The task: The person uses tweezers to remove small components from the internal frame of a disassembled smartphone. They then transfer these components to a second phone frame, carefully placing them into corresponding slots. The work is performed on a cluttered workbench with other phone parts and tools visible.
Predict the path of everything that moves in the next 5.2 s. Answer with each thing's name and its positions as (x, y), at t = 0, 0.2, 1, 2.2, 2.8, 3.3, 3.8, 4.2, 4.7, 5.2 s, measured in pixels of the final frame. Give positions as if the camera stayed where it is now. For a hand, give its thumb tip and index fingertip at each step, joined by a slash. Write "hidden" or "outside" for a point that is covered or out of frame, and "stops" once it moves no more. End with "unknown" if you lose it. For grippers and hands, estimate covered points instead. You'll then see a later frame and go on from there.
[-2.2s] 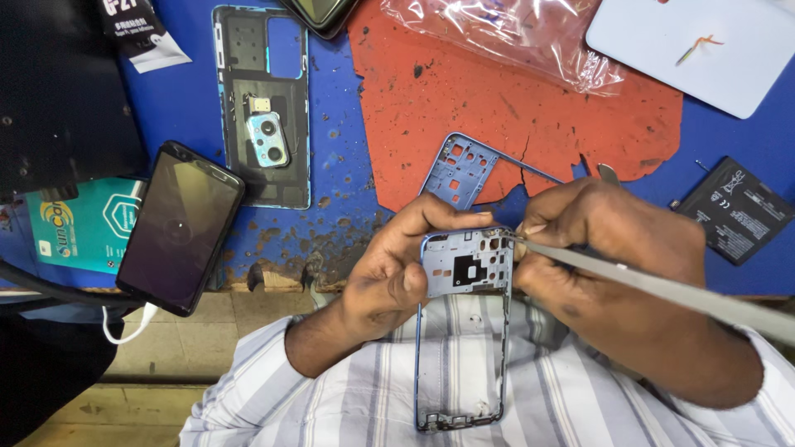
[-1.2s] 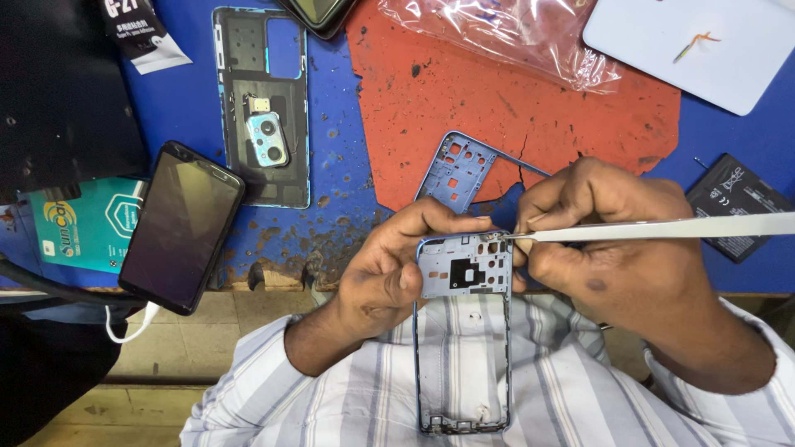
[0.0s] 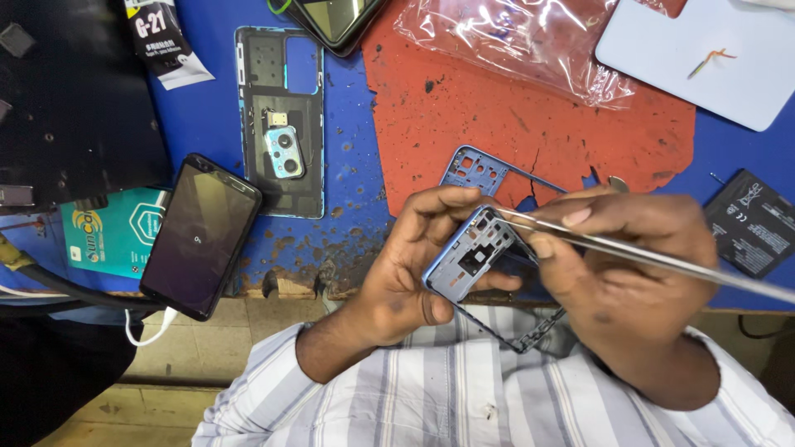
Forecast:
silver-blue phone frame with black patch: (499, 278) (498, 275) (475, 266) (485, 274) (484, 276) (469, 270) (521, 264) (503, 297) (498, 301) (488, 305)
long metal tweezers: (646, 256) (637, 282) (564, 334) (621, 311) (592, 316) (516, 335) (586, 291) (592, 309) (567, 327) (539, 335)
left hand: (444, 307)/(470, 191) (448, 309)/(460, 204) (458, 319)/(458, 230) (460, 327)/(458, 238) (469, 322)/(461, 233) (465, 324)/(461, 230) (499, 300)/(493, 218) (443, 308)/(469, 225) (437, 309)/(464, 223) (433, 315)/(454, 232)
right hand: (551, 232)/(600, 216) (521, 238)/(560, 228) (479, 261)/(495, 247) (509, 258)/(535, 247) (495, 256)/(524, 255) (481, 269)/(482, 259) (523, 247)/(536, 242) (516, 259)/(526, 252) (512, 264)/(514, 255) (494, 278)/(499, 271)

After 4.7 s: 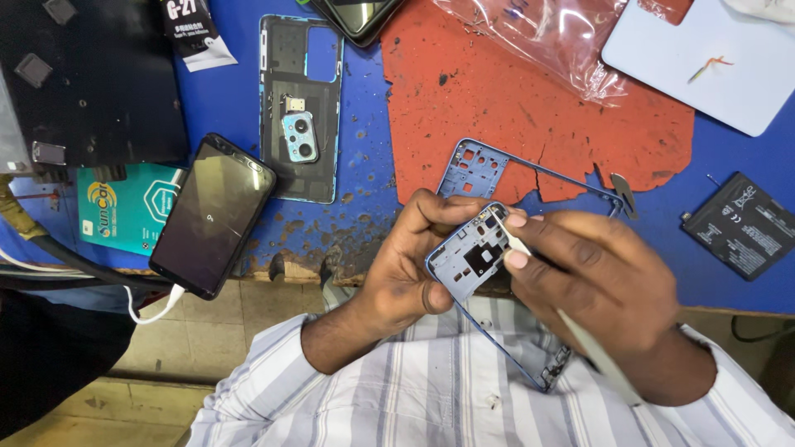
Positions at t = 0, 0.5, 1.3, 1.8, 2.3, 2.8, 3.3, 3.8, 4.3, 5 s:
silver-blue phone frame with black patch: (499, 291) (490, 294) (498, 297) (499, 292) (493, 298) (493, 299) (495, 299) (492, 303) (487, 307) (485, 306)
long metal tweezers: (566, 317) (538, 325) (623, 292) (586, 321) (584, 321) (613, 300) (600, 307) (577, 327) (654, 290) (615, 304)
left hand: (440, 296)/(469, 216) (436, 301)/(459, 223) (433, 301)/(466, 221) (442, 306)/(466, 225) (432, 293)/(463, 221) (431, 293)/(460, 218) (435, 299)/(461, 219) (428, 294)/(461, 221) (413, 283)/(466, 217) (422, 283)/(459, 218)
right hand: (514, 256)/(517, 245) (496, 270)/(502, 261) (520, 249)/(545, 233) (504, 257)/(530, 244) (504, 255)/(526, 241) (516, 247)/(541, 232) (506, 239)/(527, 231) (501, 256)/(518, 240) (544, 241)/(574, 228) (514, 245)/(534, 233)

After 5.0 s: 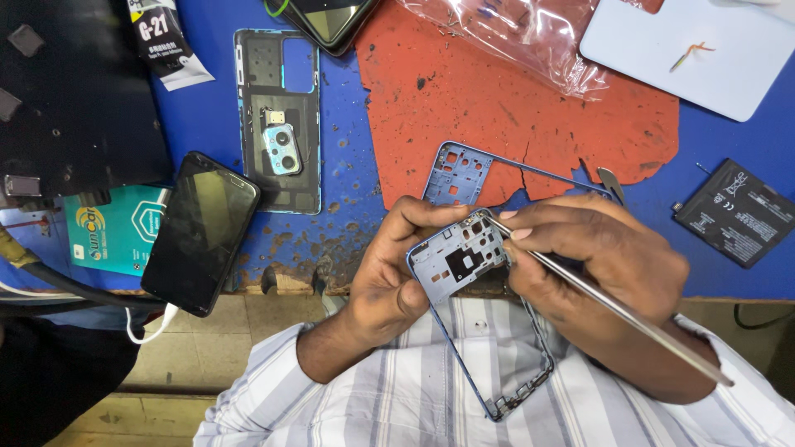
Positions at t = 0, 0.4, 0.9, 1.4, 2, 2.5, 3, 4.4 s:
silver-blue phone frame with black patch: (479, 308) (480, 308) (476, 310) (473, 313) (475, 315) (476, 315) (472, 318) (496, 311)
long metal tweezers: (609, 300) (609, 296) (581, 338) (562, 330) (617, 299) (593, 323) (596, 329) (644, 279)
left hand: (414, 289)/(450, 220) (411, 288)/(453, 220) (410, 285)/(452, 218) (402, 285)/(454, 219) (408, 289)/(452, 222) (405, 285)/(455, 221) (402, 285)/(452, 221) (439, 316)/(465, 216)
right hand: (505, 245)/(524, 232) (506, 244)/(530, 229) (499, 255)/(508, 232) (502, 276)/(506, 252) (507, 254)/(528, 230) (498, 266)/(509, 244) (496, 260)/(508, 238) (522, 232)/(564, 219)

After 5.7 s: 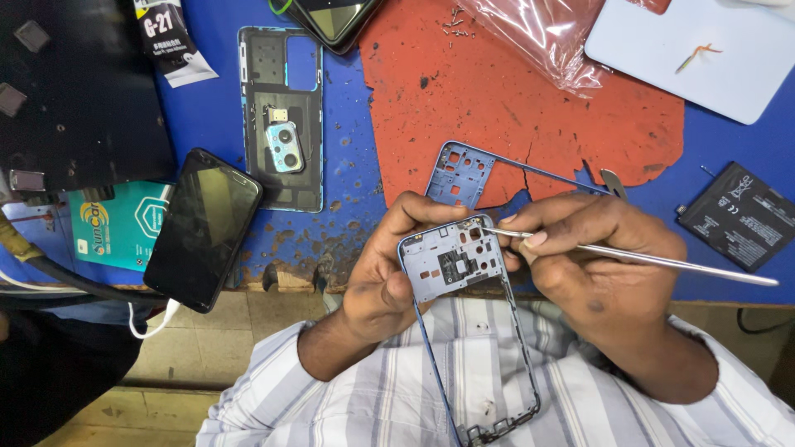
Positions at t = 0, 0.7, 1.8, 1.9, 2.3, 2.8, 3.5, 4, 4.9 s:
silver-blue phone frame with black patch: (468, 323) (476, 318) (461, 327) (461, 327) (462, 329) (458, 331) (453, 335) stops
long metal tweezers: (631, 256) (634, 284) (634, 272) (634, 275) (635, 269) (645, 233) (634, 214) (628, 211) (628, 222)
left hand: (393, 282)/(458, 216) (407, 287)/(458, 217) (385, 269)/(459, 217) (387, 270)/(461, 216) (390, 272)/(465, 220) (394, 286)/(471, 232) stops
right hand: (536, 249)/(544, 238) (520, 242)/(548, 224) (532, 243)/(539, 235) (532, 246)/(539, 238) (533, 245)/(534, 237) (546, 245)/(553, 237) (545, 237)/(554, 238) (541, 236)/(553, 241) (546, 249)/(557, 245)

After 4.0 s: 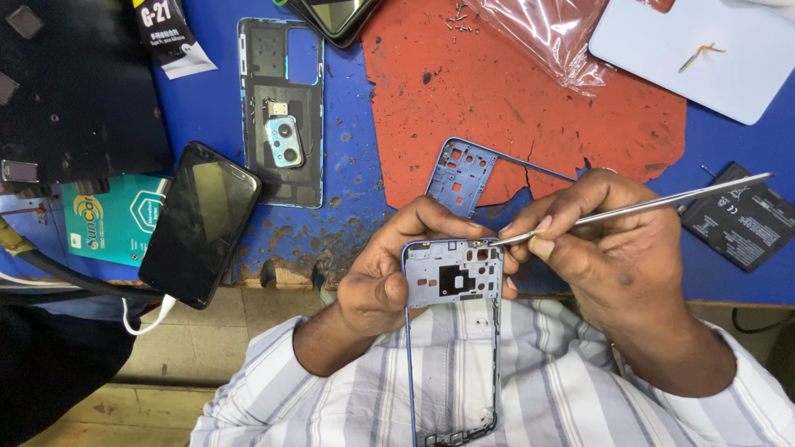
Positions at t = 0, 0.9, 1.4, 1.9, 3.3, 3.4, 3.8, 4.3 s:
silver-blue phone frame with black patch: (452, 333) (449, 332) (453, 329) (460, 325) (464, 324) (463, 323) (361, 209) (396, 143)
long metal tweezers: (629, 210) (628, 221) (646, 228) (658, 237) (651, 233) (653, 239) (726, 187) (711, 106)
small black flex component: hidden hidden hidden hidden (482, 243) (484, 247) (601, 185) (550, 131)
left hand: (389, 282)/(470, 236) (387, 283)/(468, 233) (390, 280)/(467, 226) (394, 280)/(467, 220) (404, 281)/(471, 222) (402, 277)/(469, 220) (288, 191)/(342, 114) (375, 110)/(366, 37)
right hand: (541, 234)/(553, 239) (546, 247)/(558, 243) (553, 246)/(563, 239) (558, 246)/(576, 236) (540, 242)/(550, 234) (544, 247)/(558, 244) (679, 181)/(699, 181) (604, 122)/(617, 110)

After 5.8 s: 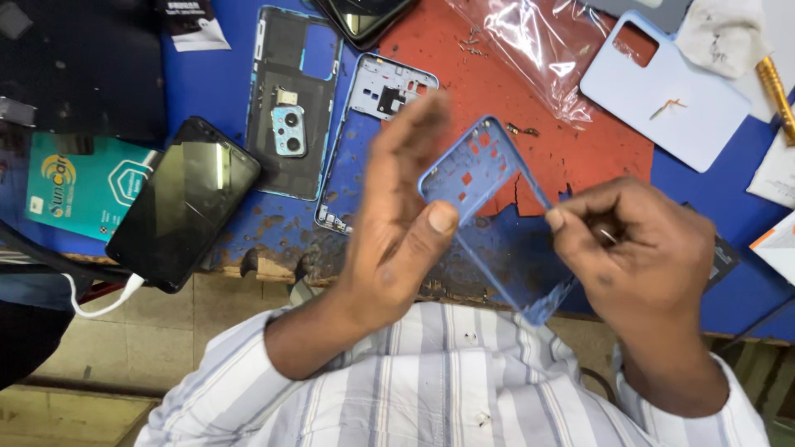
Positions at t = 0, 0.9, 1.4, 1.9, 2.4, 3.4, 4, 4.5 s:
blue phone frame: (499, 217) (491, 274) (492, 274) (478, 283) (476, 283) (470, 286) stops
long metal tweezers: (606, 235) (633, 222) (627, 248) (616, 249) (602, 241) (599, 226) (604, 225) (667, 219)
left hand: (444, 205)/(424, 105) (431, 188)/(482, 187) (444, 192)/(481, 185) (412, 187)/(469, 188) (407, 191)/(466, 191) (413, 196)/(469, 192) (424, 212)/(468, 207) (415, 201)/(468, 196)
right hand: (556, 213)/(570, 213) (586, 218)/(610, 208) (559, 221)/(592, 220) (550, 224)/(579, 217) (545, 230)/(563, 221) (549, 228)/(553, 228) (563, 234)/(562, 239) (600, 211)/(630, 205)

